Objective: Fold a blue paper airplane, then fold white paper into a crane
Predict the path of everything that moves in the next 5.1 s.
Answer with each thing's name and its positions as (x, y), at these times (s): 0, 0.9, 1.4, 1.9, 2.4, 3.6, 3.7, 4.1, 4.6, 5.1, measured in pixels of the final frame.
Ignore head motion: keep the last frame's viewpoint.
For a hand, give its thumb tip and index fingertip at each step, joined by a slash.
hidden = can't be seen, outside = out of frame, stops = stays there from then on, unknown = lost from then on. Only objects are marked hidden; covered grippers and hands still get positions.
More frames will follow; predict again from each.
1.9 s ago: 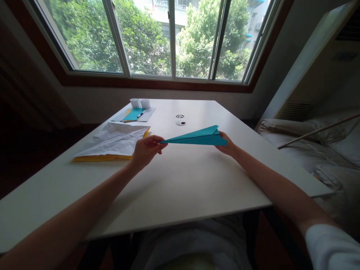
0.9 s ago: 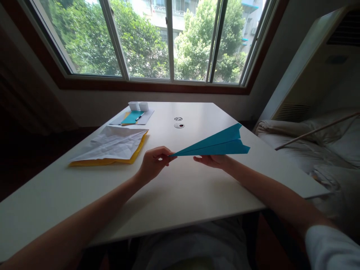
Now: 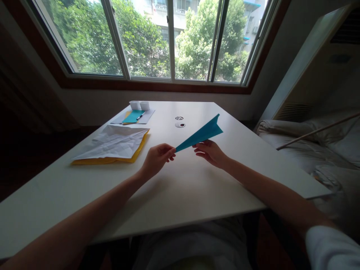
blue paper airplane: (204, 133) (196, 143) (198, 145) (192, 148) (221, 125) (229, 125) stops
left hand: (177, 150)/(175, 153) (165, 144)/(166, 143) (170, 149)/(170, 148) (172, 150)/(172, 148) (168, 149)/(169, 150) (168, 153)/(170, 154) (168, 153)/(170, 155) (163, 154)/(164, 155) (142, 148)/(134, 150) (144, 147)/(136, 149)
right hand: (196, 145)/(196, 143) (207, 141)/(205, 139) (206, 145)/(203, 145) (194, 148)/(192, 148) (223, 123)/(222, 124) (205, 138)/(203, 136) (202, 144)/(199, 144) (206, 148)/(203, 149) (206, 148)/(202, 149) (204, 150)/(201, 151)

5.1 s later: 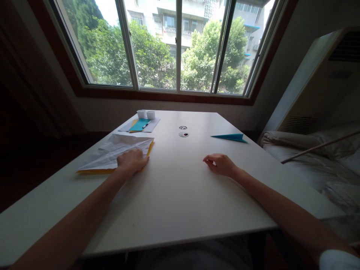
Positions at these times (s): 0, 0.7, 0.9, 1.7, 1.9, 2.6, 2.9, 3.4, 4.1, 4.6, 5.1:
creased white paper sheet: (118, 151) (121, 147) (147, 137) (188, 164) (189, 164) (188, 169) (188, 170) (188, 173) (189, 179) stops
left hand: (150, 156)/(142, 158) (140, 150)/(137, 155) (156, 151)/(152, 155) (183, 178)/(185, 170) (185, 181)/(188, 168) (193, 184)/(188, 167) (192, 185)/(189, 166) (171, 194)/(172, 162) (183, 172)/(185, 168) (183, 177)/(183, 158) (173, 166)/(173, 156)
right hand: (208, 162)/(204, 163) (207, 163)/(204, 164) (210, 158)/(207, 159) (204, 171)/(199, 164) (204, 169)/(202, 165) (194, 182)/(189, 165) (195, 188)/(190, 165) (213, 194)/(202, 161) (197, 177)/(191, 166) (198, 180)/(195, 158) (200, 179)/(198, 159)

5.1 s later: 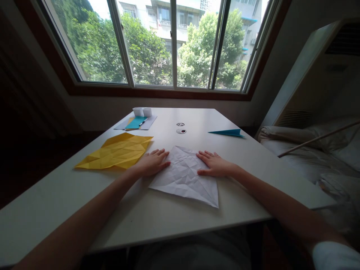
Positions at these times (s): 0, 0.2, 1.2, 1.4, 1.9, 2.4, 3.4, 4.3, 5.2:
creased white paper sheet: (185, 173) (187, 169) (187, 160) (186, 157) (186, 152) (188, 161) (189, 170) stops
left hand: (171, 162)/(170, 153) (170, 160)/(169, 153) (167, 155)/(165, 156) (168, 152)/(165, 149) (168, 153)/(165, 151) (168, 157)/(165, 159) (181, 166)/(184, 167) (192, 180)/(187, 159) (189, 181)/(178, 157)
right hand: (198, 174)/(196, 154) (200, 171)/(201, 154) (206, 159)/(207, 153) (207, 157)/(208, 150) (209, 152)/(210, 153) (210, 154)/(209, 153) (198, 166)/(194, 161) (192, 179)/(189, 159) (199, 181)/(197, 156)

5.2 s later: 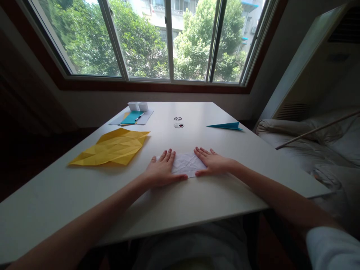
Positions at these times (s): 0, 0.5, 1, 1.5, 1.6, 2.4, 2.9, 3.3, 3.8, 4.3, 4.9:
creased white paper sheet: (185, 164) (185, 165) (180, 167) (182, 165) (182, 165) (184, 146) (187, 155) (189, 153) (192, 152) (191, 154) (186, 160)
left hand: (186, 175)/(175, 152) (182, 176)/(170, 153) (162, 186)/(155, 156) (176, 163)/(173, 160) (175, 160)/(172, 158) (173, 146)/(168, 144) (179, 152)/(180, 153) (179, 154)/(177, 154) (182, 156)/(182, 148) (183, 153)/(193, 152) (184, 165)/(189, 153)

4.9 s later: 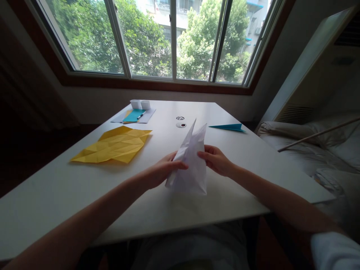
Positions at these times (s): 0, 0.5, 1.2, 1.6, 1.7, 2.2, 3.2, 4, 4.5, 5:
creased white paper sheet: (191, 161) (182, 145) (184, 151) (186, 161) (187, 163) (187, 166) (188, 169) (185, 169) (197, 166) (201, 152)
left hand: (189, 166)/(193, 154) (166, 155)/(165, 149) (166, 150)/(166, 148) (164, 156)/(164, 154) (164, 157)/(167, 155) (173, 163)/(175, 159) (170, 182)/(166, 160) (165, 177)/(167, 158) (173, 156)/(178, 148) (185, 177)/(192, 170)
right hand: (198, 152)/(194, 151) (205, 146)/(205, 145) (208, 148)/(208, 147) (210, 153)/(209, 152) (210, 154)/(207, 153) (204, 158)/(199, 159) (208, 165)/(212, 160) (207, 176)/(200, 170) (214, 145)/(211, 140) (219, 139)/(218, 136)

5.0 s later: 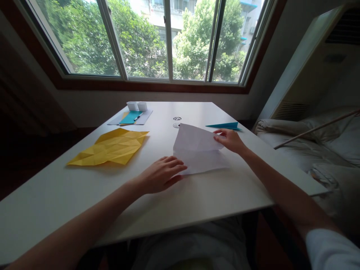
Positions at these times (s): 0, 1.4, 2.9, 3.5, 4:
creased white paper sheet: (196, 151) (183, 160) (188, 166) stops
left hand: (181, 176)/(188, 169) (164, 159)/(158, 151) (161, 160)/(166, 166) (181, 167)/(189, 162) (180, 167)/(187, 162)
right hand: (214, 137)/(213, 135) (206, 161)/(204, 147) (212, 152)/(205, 155) (193, 161)/(186, 155) (195, 162)/(190, 156)

